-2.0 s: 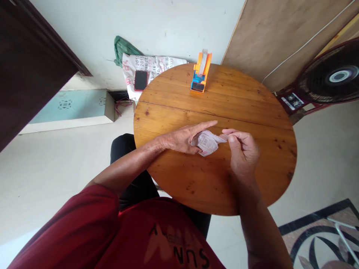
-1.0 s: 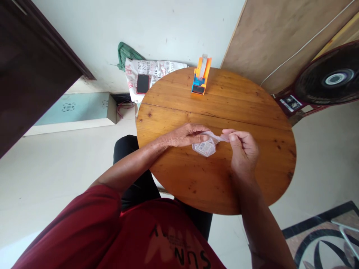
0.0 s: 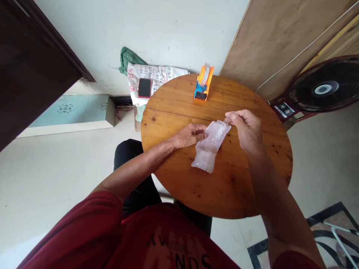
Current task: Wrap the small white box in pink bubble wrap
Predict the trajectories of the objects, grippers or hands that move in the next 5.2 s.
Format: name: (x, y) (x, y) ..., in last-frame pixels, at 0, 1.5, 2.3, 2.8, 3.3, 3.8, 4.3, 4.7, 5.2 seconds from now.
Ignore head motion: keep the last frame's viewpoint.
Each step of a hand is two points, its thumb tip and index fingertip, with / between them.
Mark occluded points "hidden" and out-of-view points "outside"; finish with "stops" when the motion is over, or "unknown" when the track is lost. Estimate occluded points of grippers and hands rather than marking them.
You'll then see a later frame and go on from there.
pink bubble wrap sheet: (210, 146) (210, 149) (214, 139) (214, 140) (213, 140) (212, 133) stops
small white box with red logo: hidden (214, 152) (214, 152) (214, 152) (214, 152) (209, 144) (205, 143) stops
left hand: (214, 138)/(212, 138) (221, 131)/(216, 129) (214, 118)/(208, 123) (218, 131)/(204, 130) (209, 123)/(203, 124) (195, 113)/(191, 115) (190, 115)/(191, 113) (191, 116)/(192, 114) (198, 114)/(194, 119)
right hand: (232, 114)/(229, 116) (221, 128)/(222, 132) (234, 125)/(233, 131) (232, 124)/(230, 128) (233, 124)/(232, 127) (238, 123)/(237, 128) (235, 125)/(233, 125) (232, 126)/(233, 123) (231, 127)/(234, 122)

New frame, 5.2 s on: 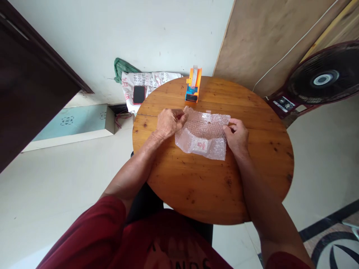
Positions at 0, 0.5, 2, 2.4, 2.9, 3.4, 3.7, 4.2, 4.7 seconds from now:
pink bubble wrap sheet: (203, 134) (204, 133) (197, 146) (188, 149) (187, 149) (194, 145) (194, 140) (192, 143) (190, 143)
small white box with red logo: (200, 145) (200, 145) (200, 145) (200, 145) (200, 145) (201, 143) (215, 139) (240, 145) (249, 146)
left hand: (187, 116)/(184, 122) (186, 140)/(193, 139) (207, 181)/(209, 175) (209, 182)/(216, 167) (208, 178)/(213, 174) (211, 180)/(217, 173) (207, 168)/(210, 161) (199, 160)/(208, 158) (211, 183)/(217, 167)
right hand: (224, 126)/(227, 121) (224, 127)/(226, 121) (227, 131)/(228, 122) (198, 152)/(193, 139) (189, 175)/(180, 176) (201, 150)/(199, 139) (214, 146)/(214, 138) (244, 151)/(246, 136) (199, 146)/(193, 142)

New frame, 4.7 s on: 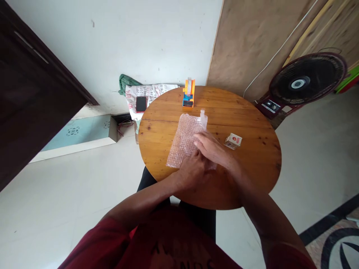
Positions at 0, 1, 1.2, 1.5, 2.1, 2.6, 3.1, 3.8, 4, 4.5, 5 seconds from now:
pink bubble wrap sheet: (188, 140) (197, 143) (196, 144) (195, 141) (193, 140) (195, 142) (191, 142) stops
left hand: (209, 173)/(214, 160) (201, 161)/(199, 141) (201, 161)/(199, 141) (205, 163)/(205, 141) (197, 168)/(205, 146) (203, 152)/(201, 146) (207, 172)/(212, 154) (207, 173)/(212, 154) (204, 174)/(211, 157) stops
right hand: (196, 142)/(191, 140) (203, 146)/(208, 133) (204, 146)/(211, 133) (211, 143)/(213, 133) (207, 143)/(206, 140) (215, 146)/(211, 142) (211, 145)/(207, 142) (207, 135)/(206, 127) (206, 135)/(206, 126) (207, 133)/(207, 126) (231, 144)/(229, 134)

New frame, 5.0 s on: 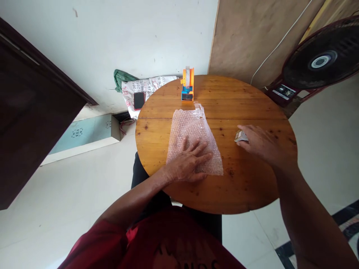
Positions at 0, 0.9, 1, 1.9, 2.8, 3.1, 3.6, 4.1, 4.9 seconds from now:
pink bubble wrap sheet: (194, 143) (198, 144) (198, 145) (197, 142) (197, 142) (197, 142) (195, 143) (192, 139) (194, 134)
small white box with red logo: (242, 137) (201, 135) (200, 136) (197, 142) stops
left hand: (205, 176)/(212, 156) (200, 177)/(208, 161) (194, 161)/(199, 153) (191, 159)/(185, 154) (190, 159)/(185, 154) (190, 159)/(185, 154) (189, 179)/(187, 165) (185, 161)/(185, 161) (195, 142)/(186, 143)
right hand: (237, 141)/(236, 129) (200, 133)/(200, 124) (199, 135)/(198, 123) (198, 150)/(195, 135) (200, 150)/(197, 142) (202, 151)/(195, 138) (208, 154)/(210, 152) (207, 165)/(205, 159) (207, 140)/(208, 144)

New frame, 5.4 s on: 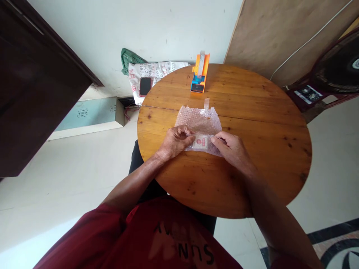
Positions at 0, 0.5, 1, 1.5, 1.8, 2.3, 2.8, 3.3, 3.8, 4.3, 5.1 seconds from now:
left hand: (198, 138)/(190, 140) (198, 139)/(189, 140) (198, 140)/(189, 140) (189, 139)/(179, 140) (180, 140)/(169, 144) (187, 138)/(180, 144) (186, 140)/(177, 121) (185, 139)/(182, 139) (191, 137)/(190, 138) (192, 136)/(191, 137) (196, 141)/(201, 144)
right hand: (212, 138)/(215, 146) (212, 137)/(216, 142) (212, 142)/(208, 142) (204, 146)/(199, 144) (202, 145)/(200, 144) (202, 145)/(201, 144) (203, 145)/(200, 144) (203, 145)/(200, 144) (202, 146)/(199, 146) (204, 145)/(196, 141) (205, 149)/(203, 131)

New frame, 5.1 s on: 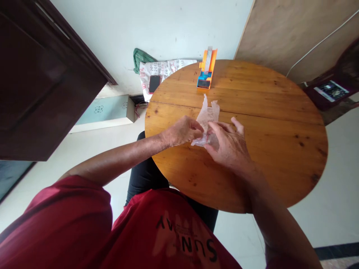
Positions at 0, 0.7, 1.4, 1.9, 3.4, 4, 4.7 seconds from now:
pink bubble wrap sheet: (206, 122) (211, 128) (214, 127) (212, 126) (207, 122) stops
left hand: (199, 135)/(203, 138) (202, 141)/(207, 137) (202, 143)/(208, 139) (203, 143)/(210, 139) (205, 142)/(208, 141) (204, 137)/(201, 134) (202, 124)/(203, 126)
right hand: (207, 142)/(205, 125) (214, 141)/(216, 128) (218, 139)/(220, 142) (214, 140)/(222, 147) (211, 132)/(218, 120) (205, 142)/(209, 123) (207, 140)/(206, 116)

